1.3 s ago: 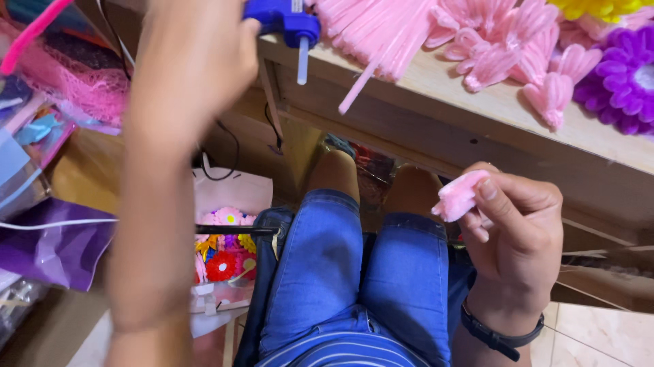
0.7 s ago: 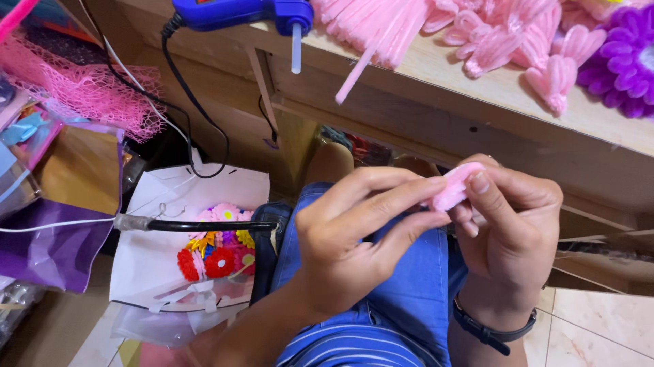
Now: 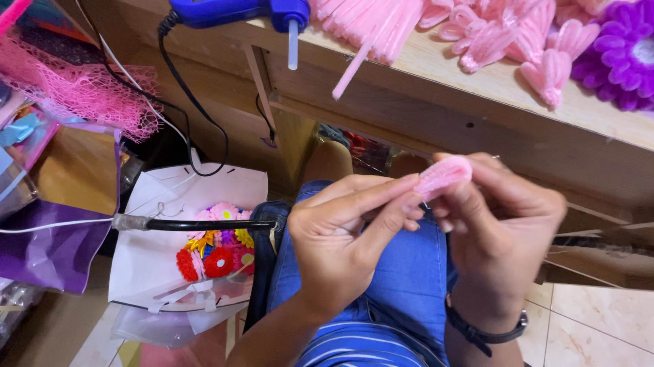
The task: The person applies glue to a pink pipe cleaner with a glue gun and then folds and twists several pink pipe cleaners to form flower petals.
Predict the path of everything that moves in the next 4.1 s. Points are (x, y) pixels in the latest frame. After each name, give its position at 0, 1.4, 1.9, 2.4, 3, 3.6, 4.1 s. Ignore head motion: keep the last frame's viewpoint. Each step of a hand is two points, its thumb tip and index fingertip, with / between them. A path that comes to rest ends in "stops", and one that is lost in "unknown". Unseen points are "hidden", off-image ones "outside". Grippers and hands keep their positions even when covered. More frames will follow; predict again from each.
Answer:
pink pipe cleaner petal cluster: (442, 177) (440, 181) (444, 202) (448, 196) (456, 180) (458, 192) (436, 187)
left hand: (414, 200)/(415, 181) (410, 199)/(410, 187) (417, 212)/(416, 205) (413, 208)/(420, 202) (423, 231)/(431, 192) (454, 189)/(442, 191) (442, 207)/(450, 179)
right hand: (451, 181)/(445, 160) (416, 199)/(406, 178) (424, 219)/(433, 197) (422, 205)/(415, 200) (442, 180)/(422, 188) (435, 199)/(424, 210) (435, 204)/(421, 207)

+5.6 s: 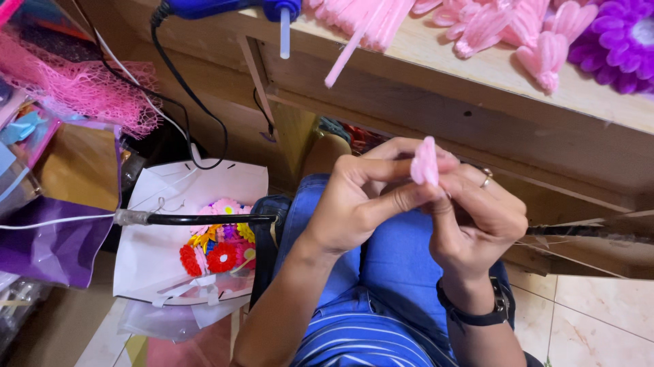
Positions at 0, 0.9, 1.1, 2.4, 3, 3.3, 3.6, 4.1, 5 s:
pink pipe cleaner petal cluster: (425, 164) (428, 151) (428, 167) (437, 180) (435, 181) (429, 177) (430, 170) (443, 175) (455, 196)
left hand: (432, 190)/(449, 173) (417, 161)/(416, 162) (426, 185)/(418, 202) (438, 182)/(445, 162) (433, 211)/(434, 181) (438, 198)/(441, 181) (434, 187)/(434, 167) (439, 192)/(439, 181) (433, 192)/(439, 174)
right hand: (429, 183)/(425, 187) (427, 188)/(422, 182) (432, 196)/(423, 160) (417, 197)/(410, 199) (434, 196)/(416, 183) (428, 198)/(411, 183) (417, 197)/(414, 166) (435, 196)/(431, 165) (445, 215)/(424, 224)

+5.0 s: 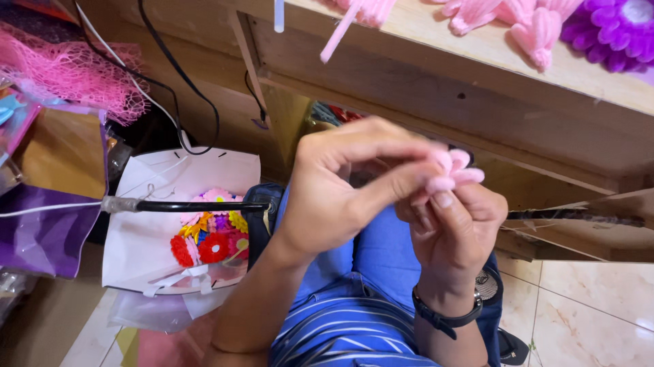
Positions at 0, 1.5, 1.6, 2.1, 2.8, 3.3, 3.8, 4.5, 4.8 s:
pink pipe cleaner petal cluster: (452, 170) (443, 165) (442, 168) (454, 187) (450, 167) (464, 181) (457, 180) (450, 190) (448, 199)
left hand: (431, 164)/(437, 146) (438, 175)/(449, 140) (448, 174)/(454, 138) (452, 200)/(465, 190) (426, 164)/(425, 157) (435, 178)/(440, 158) (427, 184)/(439, 173) (418, 182)/(430, 169) (425, 182)/(434, 178)
right hand: (441, 191)/(420, 202) (434, 188)/(413, 190) (434, 187)/(413, 202) (460, 197)/(427, 202) (440, 187)/(423, 195) (453, 201)/(434, 198) (448, 199)/(415, 206) (440, 203)/(427, 193) (440, 210)/(430, 204)

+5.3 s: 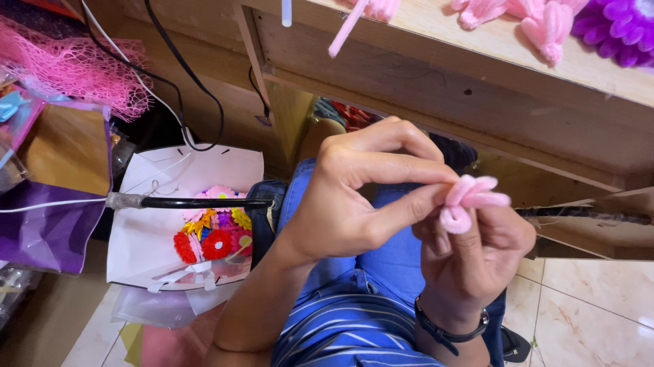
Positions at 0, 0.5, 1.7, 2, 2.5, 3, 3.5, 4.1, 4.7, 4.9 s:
pink pipe cleaner petal cluster: (468, 199) (480, 185) (460, 162) (454, 155) (448, 136) (456, 141) (464, 150) (434, 152) (456, 191) (452, 185)
left hand: (449, 188)/(460, 178) (458, 178)/(472, 170) (453, 172)/(463, 151) (458, 177)/(470, 156) (461, 150)/(462, 166) (468, 163)/(469, 165) (465, 159)/(473, 149) (427, 169)/(435, 164) (445, 203)/(440, 203) (441, 197)/(436, 198)
right hand: (453, 211)/(448, 206) (465, 199)/(449, 219) (456, 184)/(429, 207) (451, 180)/(435, 158) (434, 171)/(419, 174) (457, 165)/(423, 162) (457, 171)/(441, 159) (432, 181)/(426, 185) (483, 206)/(470, 183) (479, 198)/(467, 183)

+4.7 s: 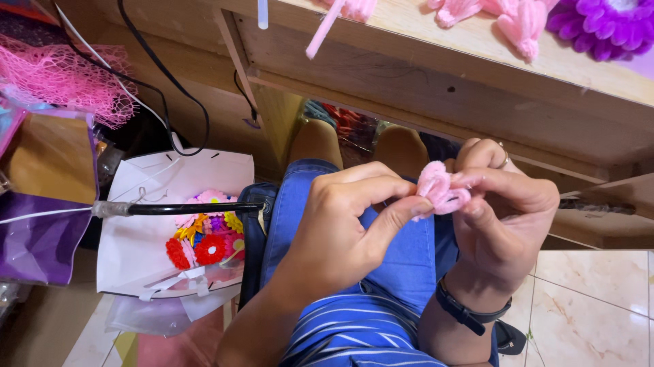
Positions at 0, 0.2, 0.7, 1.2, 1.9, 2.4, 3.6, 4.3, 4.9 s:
pink pipe cleaner petal cluster: (440, 190) (436, 184) (436, 182) (449, 214) (446, 175) (444, 194) (439, 193) (440, 212) (438, 203)
left hand: (429, 203)/(425, 203) (425, 197)/(422, 198) (429, 196)/(424, 198) (438, 218)/(425, 222) (435, 190)/(429, 196) (424, 209)/(431, 221) (417, 197)/(429, 207) (417, 211)/(426, 227) (415, 206)/(424, 220)
right hand: (468, 204)/(455, 181) (464, 196)/(452, 181) (464, 190)/(455, 179) (461, 201)/(441, 187) (462, 187)/(435, 177) (429, 206)/(442, 169) (451, 191)/(456, 189) (458, 200)/(457, 182) (469, 207)/(470, 171)

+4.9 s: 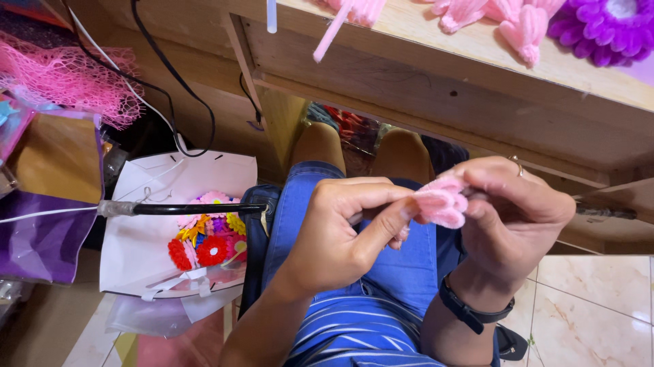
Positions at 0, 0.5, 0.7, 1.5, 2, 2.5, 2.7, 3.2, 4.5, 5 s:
pink pipe cleaner petal cluster: (440, 203) (441, 200) (443, 196) (443, 191) (440, 183) (433, 157) (429, 154) (417, 165) (432, 165) outside
left hand: (418, 205)/(426, 220) (418, 201)/(430, 210) (419, 200)/(432, 209) (421, 197)/(435, 202) (417, 192)/(429, 197) (415, 178)/(427, 167) (412, 175)/(422, 172) (408, 185)/(424, 217) (443, 160)/(440, 152) outside
right hand: (471, 207)/(471, 172) (458, 199)/(473, 188) (453, 206)/(461, 189) (471, 199)/(471, 171) (475, 170)/(473, 150) (430, 157)/(419, 160) (434, 154)/(418, 158) (424, 183)/(405, 168) (423, 186)/(432, 168) (528, 72)/(544, 73)

